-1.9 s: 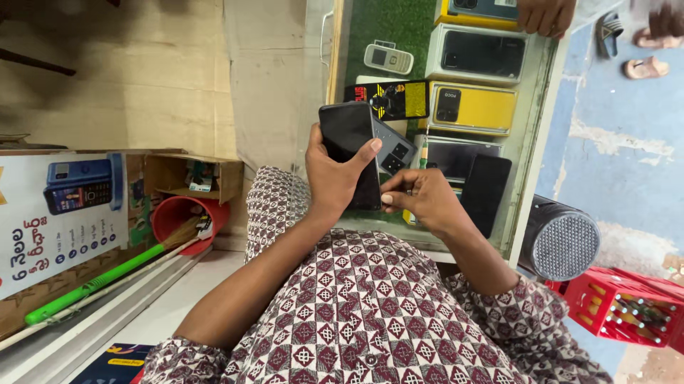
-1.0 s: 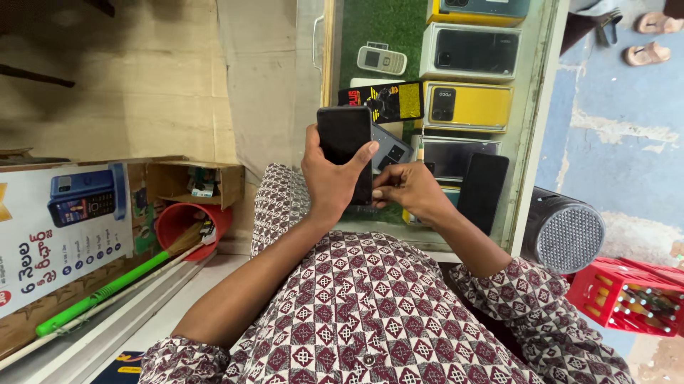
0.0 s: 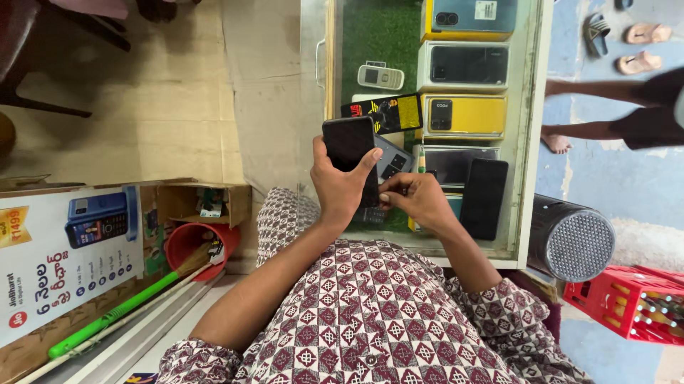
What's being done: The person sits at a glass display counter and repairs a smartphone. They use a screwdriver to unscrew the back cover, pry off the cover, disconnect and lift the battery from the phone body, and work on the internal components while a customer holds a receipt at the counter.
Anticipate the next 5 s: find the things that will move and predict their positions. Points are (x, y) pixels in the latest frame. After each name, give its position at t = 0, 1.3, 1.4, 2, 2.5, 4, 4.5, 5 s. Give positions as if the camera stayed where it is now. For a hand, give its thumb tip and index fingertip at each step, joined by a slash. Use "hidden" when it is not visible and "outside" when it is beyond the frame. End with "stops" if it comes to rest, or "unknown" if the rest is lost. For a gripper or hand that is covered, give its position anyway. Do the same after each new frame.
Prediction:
black smartphone body: (352, 161) (350, 140) (352, 139) (354, 136) (349, 129) (340, 198) (341, 187) (354, 189)
left hand: (379, 149)/(343, 142) (371, 124)/(338, 119) (372, 123)/(340, 118) (376, 121)/(339, 118) (371, 113)/(335, 109) (359, 185)/(340, 169) (364, 175)/(341, 160) (372, 174)/(357, 156)
right hand: (385, 196)/(381, 192) (379, 171)/(378, 172) (378, 171)/(378, 172) (388, 170)/(382, 167) (396, 159)/(385, 155) (374, 234)/(376, 233) (372, 222)/(374, 221) (377, 202)/(376, 163)

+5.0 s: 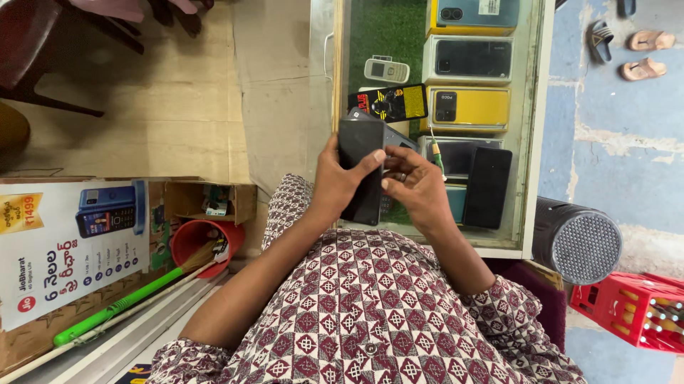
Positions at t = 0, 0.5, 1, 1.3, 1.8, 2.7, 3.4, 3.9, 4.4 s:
black smartphone body: (361, 171) (372, 180) (376, 177) (373, 179) (377, 182) (375, 161) (372, 126) (366, 133) (366, 136)
left hand: (379, 154)/(365, 139) (389, 170)/(378, 149) (403, 180)/(380, 146) (392, 200)/(382, 157) (393, 207)/(393, 169) (383, 132)/(386, 133) (386, 115)/(371, 105) (380, 121)/(362, 115) (376, 120)/(364, 121)
right hand: (383, 184)/(383, 146) (401, 158)/(398, 132) (413, 149)/(406, 140) (418, 174)/(405, 141) (420, 160)/(411, 147) (421, 152)/(420, 141) (403, 171)/(407, 158) (398, 178)/(397, 159) (402, 179)/(401, 162)

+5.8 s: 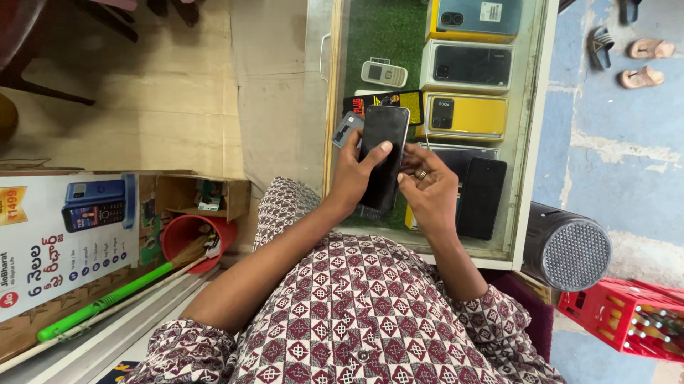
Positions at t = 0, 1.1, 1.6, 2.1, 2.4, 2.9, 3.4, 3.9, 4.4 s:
black smartphone body: (382, 157) (386, 167) (385, 167) (386, 168) (387, 170) (387, 169) (382, 166) stops
left hand: (387, 146)/(381, 132) (398, 159)/(385, 138) (397, 158)/(382, 139) (400, 162)/(384, 143) (399, 164)/(384, 146) (399, 163)/(381, 145) (397, 164)/(378, 137) (396, 166)/(379, 135) (394, 171)/(382, 139)
right hand: (399, 176)/(404, 146) (412, 163)/(422, 123) (408, 165)/(420, 123) (414, 159)/(418, 125) (417, 153)/(417, 127) (420, 143)/(418, 126) (423, 134)/(419, 128) (423, 136)/(420, 132) (419, 143)/(398, 119)

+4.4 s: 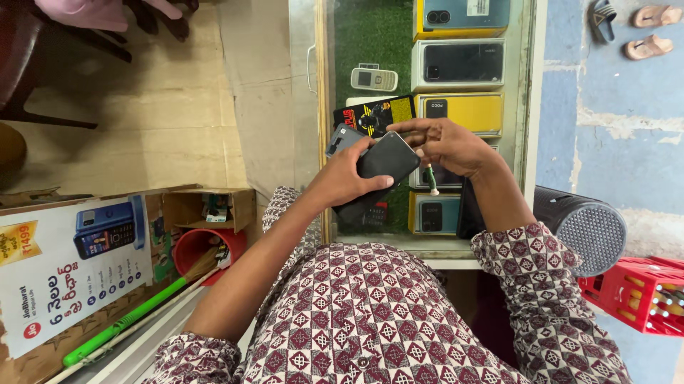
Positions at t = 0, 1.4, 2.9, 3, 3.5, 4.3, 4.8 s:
black smartphone body: (377, 173) (358, 176) (368, 173) (368, 172) (361, 170) (347, 171) (342, 176)
black phone mid-frame: hidden (371, 182) (381, 177) (380, 177) (383, 174) (384, 180) (398, 178)
left hand: (391, 183)/(377, 149) (361, 169)/(381, 150) (380, 179)/(374, 140) (379, 177)/(376, 141) (367, 167)/(374, 137) (335, 152)/(381, 159) (325, 155)/(378, 148)
right hand: (414, 152)/(391, 128) (385, 152)/(383, 124) (391, 156)/(380, 124) (394, 153)/(381, 121) (401, 140)/(393, 122) (411, 138)/(397, 133) (420, 133)/(407, 131)

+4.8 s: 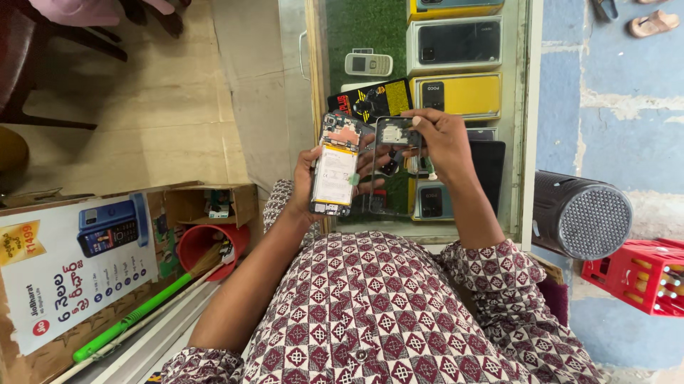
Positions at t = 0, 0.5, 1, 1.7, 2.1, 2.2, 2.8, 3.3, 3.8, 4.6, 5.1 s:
black smartphone body: (336, 165) (307, 168) (300, 175) (318, 165) (347, 193) (353, 205) (357, 259) (354, 262) (355, 236) (354, 234) (348, 243)
black phone mid-frame: (395, 165) (415, 134) (398, 103) (385, 92) stops
left hand: (318, 144)/(372, 135) (283, 151)/(339, 129) (272, 164)/(331, 132) (285, 153)/(352, 126) (311, 174)/(372, 155) (318, 189)/(376, 169) (358, 276)/(368, 245) (352, 302)/(367, 277) (351, 271)/(379, 218) (346, 261)/(368, 211) (340, 274)/(373, 207)
right hand: (415, 117)/(403, 116) (428, 87)/(415, 86) (388, 51)/(385, 53) (389, 69)/(393, 56) (399, 170)/(408, 164) (393, 186)/(403, 180) (381, 248)/(387, 243) (377, 252)/(389, 249) (378, 225)/(378, 222) (377, 219)/(392, 209) (390, 225)/(401, 217)

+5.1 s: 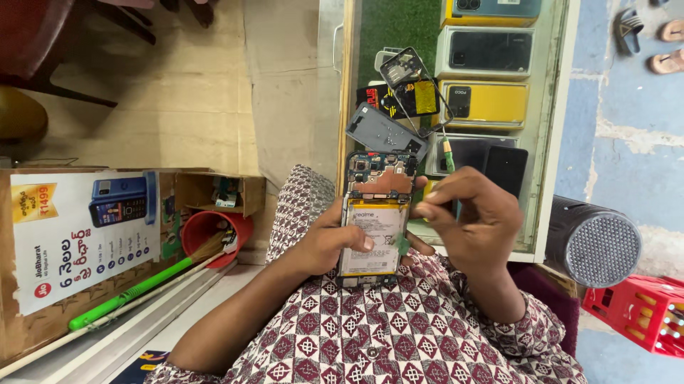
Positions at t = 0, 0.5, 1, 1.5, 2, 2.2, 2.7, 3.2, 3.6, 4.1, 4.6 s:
black smartphone body: (375, 220) (386, 217) (385, 216) (387, 215) (389, 215) (391, 219) (391, 220) (389, 219) (389, 233) (394, 214) (395, 206)
left hand: (365, 248)/(402, 188) (373, 242)/(421, 194) (377, 236)/(423, 194) (376, 237)/(420, 192) (380, 242)/(404, 203) (380, 247)/(389, 218) (380, 244)/(386, 212) (383, 239)/(388, 214) (385, 252)/(385, 221) (386, 230)/(419, 198) (387, 218)/(392, 198)
right hand: (421, 203)/(433, 196) (446, 167)/(427, 157) (434, 153)/(424, 152) (441, 152)/(424, 151) (433, 199)/(415, 175) (425, 212)/(405, 200) (423, 203)/(409, 192) (420, 196)/(408, 192) (429, 202)/(412, 204) (435, 182)/(414, 184) (431, 180)/(415, 181)

